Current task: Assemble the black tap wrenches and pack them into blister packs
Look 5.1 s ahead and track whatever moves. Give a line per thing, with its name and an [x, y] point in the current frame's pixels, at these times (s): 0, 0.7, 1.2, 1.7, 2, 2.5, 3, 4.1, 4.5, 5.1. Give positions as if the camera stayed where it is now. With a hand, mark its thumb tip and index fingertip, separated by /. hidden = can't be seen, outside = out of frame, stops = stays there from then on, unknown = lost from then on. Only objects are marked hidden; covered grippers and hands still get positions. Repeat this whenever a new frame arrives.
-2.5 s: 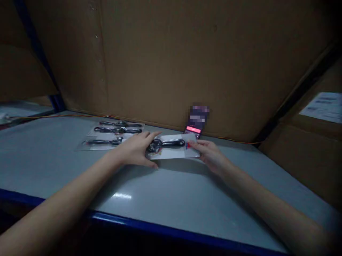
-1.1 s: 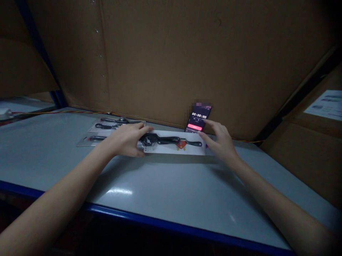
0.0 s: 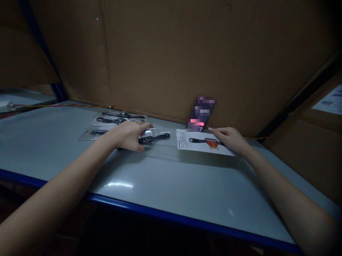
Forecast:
black two-handled wrench: [144, 139] [148, 141] [148, 141] [148, 141] [148, 141] [150, 141] [156, 141] [178, 134] [177, 136] [179, 141]
white printed backing card: hidden [185, 137] [180, 143] [146, 115] [135, 121] stops
clear plastic blister shell: [146, 138] [156, 109] [177, 133] [143, 112] [129, 118] [122, 118] stops
left hand: [142, 146]/[152, 128] [152, 121]/[152, 109] [162, 147]/[175, 128] [130, 119]/[136, 108] [136, 123]/[126, 104] [153, 148]/[144, 140] [155, 146]/[150, 141] [170, 140]/[177, 130] [181, 152]/[184, 140] [173, 158]/[185, 143]

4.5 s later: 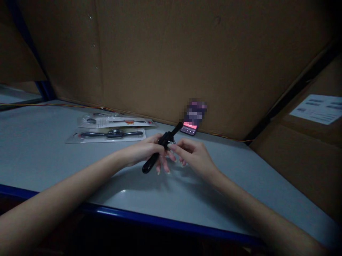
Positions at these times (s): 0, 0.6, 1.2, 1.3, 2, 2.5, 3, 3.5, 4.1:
black two-handled wrench: [166, 140] [169, 145] [171, 146] [171, 146] [168, 143] [169, 141] [167, 143] stops
left hand: [169, 157]/[173, 145] [162, 163]/[174, 148] [161, 158]/[175, 147] [161, 158]/[176, 146] [164, 155]/[173, 147] [169, 150]/[174, 143] stops
right hand: [170, 147]/[174, 155] [171, 150]/[170, 158] [170, 152]/[169, 156] [170, 153]/[168, 158] [174, 148]/[175, 147] [181, 145]/[177, 143] [177, 148]/[173, 147] [182, 150]/[171, 150] [183, 150]/[171, 149]

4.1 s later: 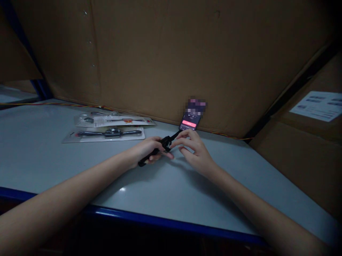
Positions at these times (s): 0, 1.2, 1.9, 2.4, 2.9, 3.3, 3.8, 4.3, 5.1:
small silver thumb screw: [169, 146] [168, 149] [170, 150] [171, 150] [170, 152] [169, 151] [171, 152] [170, 150] [176, 148]
left hand: [167, 150]/[169, 145] [167, 153]/[170, 149] [167, 154]/[171, 150] [167, 154]/[171, 151] [166, 155]/[169, 153] [166, 154]/[170, 150] [166, 156]/[169, 152] [166, 156]/[169, 151] [167, 150]/[166, 145]
right hand: [183, 148]/[171, 148] [178, 151]/[170, 148] [175, 150]/[169, 147] [175, 151]/[172, 151] [174, 158]/[167, 152] [178, 152]/[169, 145] [174, 153]/[169, 154] [173, 153]/[169, 150] [179, 149]/[177, 150]

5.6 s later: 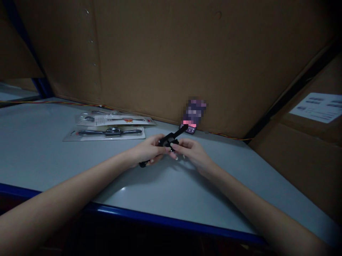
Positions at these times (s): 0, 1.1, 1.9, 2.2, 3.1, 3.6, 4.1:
black two-handled wrench: [167, 140] [154, 146] [149, 149] stops
black two-handled wrench: [113, 132] [113, 132] [113, 132] [115, 132] [116, 142] hidden hidden
yellow-backed packaging card: [107, 134] [107, 134] [107, 134] [112, 135] [116, 145] [102, 131] [160, 124]
clear plastic blister shell: [111, 133] [111, 133] [111, 133] [115, 133] [116, 143] hidden hidden
left hand: [173, 150]/[173, 145] [158, 144]/[155, 147] [152, 138]/[144, 139] [121, 137]/[120, 129] [112, 154]/[120, 142] [120, 119]/[120, 115] [160, 117]/[158, 110]
right hand: [172, 145]/[176, 150] [180, 144]/[187, 149] [179, 142]/[187, 149] [180, 139]/[185, 148] [179, 140]/[184, 149] [179, 140]/[183, 149] [176, 136]/[165, 142]

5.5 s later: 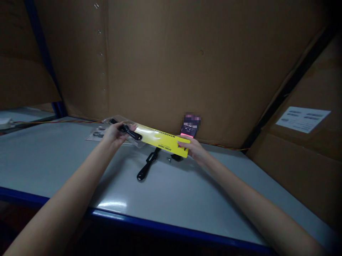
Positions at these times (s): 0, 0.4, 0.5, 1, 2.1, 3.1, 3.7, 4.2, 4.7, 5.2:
black two-handled wrench: [124, 128] [129, 133] [129, 130] [141, 135] [182, 136] [180, 143] [165, 147] [166, 149] [170, 151] [169, 151]
yellow-backed packaging card: [161, 140] [135, 139] [132, 145] stops
clear plastic blister shell: [124, 130] [129, 132] [129, 129] [138, 129] [128, 125] [127, 143] [124, 145] stops
left hand: [124, 124]/[125, 121] [131, 128]/[129, 124] [132, 127]/[128, 123] [145, 128]/[144, 127] [134, 125]/[130, 121] [158, 132]/[157, 133] [170, 159]/[172, 150] [167, 158]/[170, 154] stops
right hand: [177, 143]/[176, 137] [155, 129]/[157, 126] [158, 127]/[159, 126] [141, 137]/[143, 132] [181, 142]/[186, 134] [186, 146]/[180, 140] [179, 147]/[179, 143] [169, 155]/[172, 157] [170, 158]/[175, 162] [173, 160]/[176, 164]

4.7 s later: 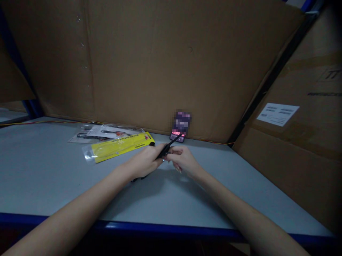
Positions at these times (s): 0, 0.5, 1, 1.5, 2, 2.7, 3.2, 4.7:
black two-handled wrench: [164, 151] [163, 150] [162, 148] [159, 145] [159, 145] [158, 145] [159, 145] [160, 148]
left hand: [162, 159]/[168, 154] [161, 156]/[165, 154] [164, 156]/[166, 154] [164, 153]/[164, 149] [163, 152]/[164, 149] [163, 152]/[163, 149] [163, 152]/[163, 148] [164, 156]/[166, 151]
right hand: [164, 157]/[169, 161] [168, 159]/[170, 163] [166, 149]/[165, 153] [167, 150]/[166, 152] [168, 150]/[165, 151] [168, 149]/[164, 150] [169, 148]/[164, 147] [167, 153]/[166, 152]

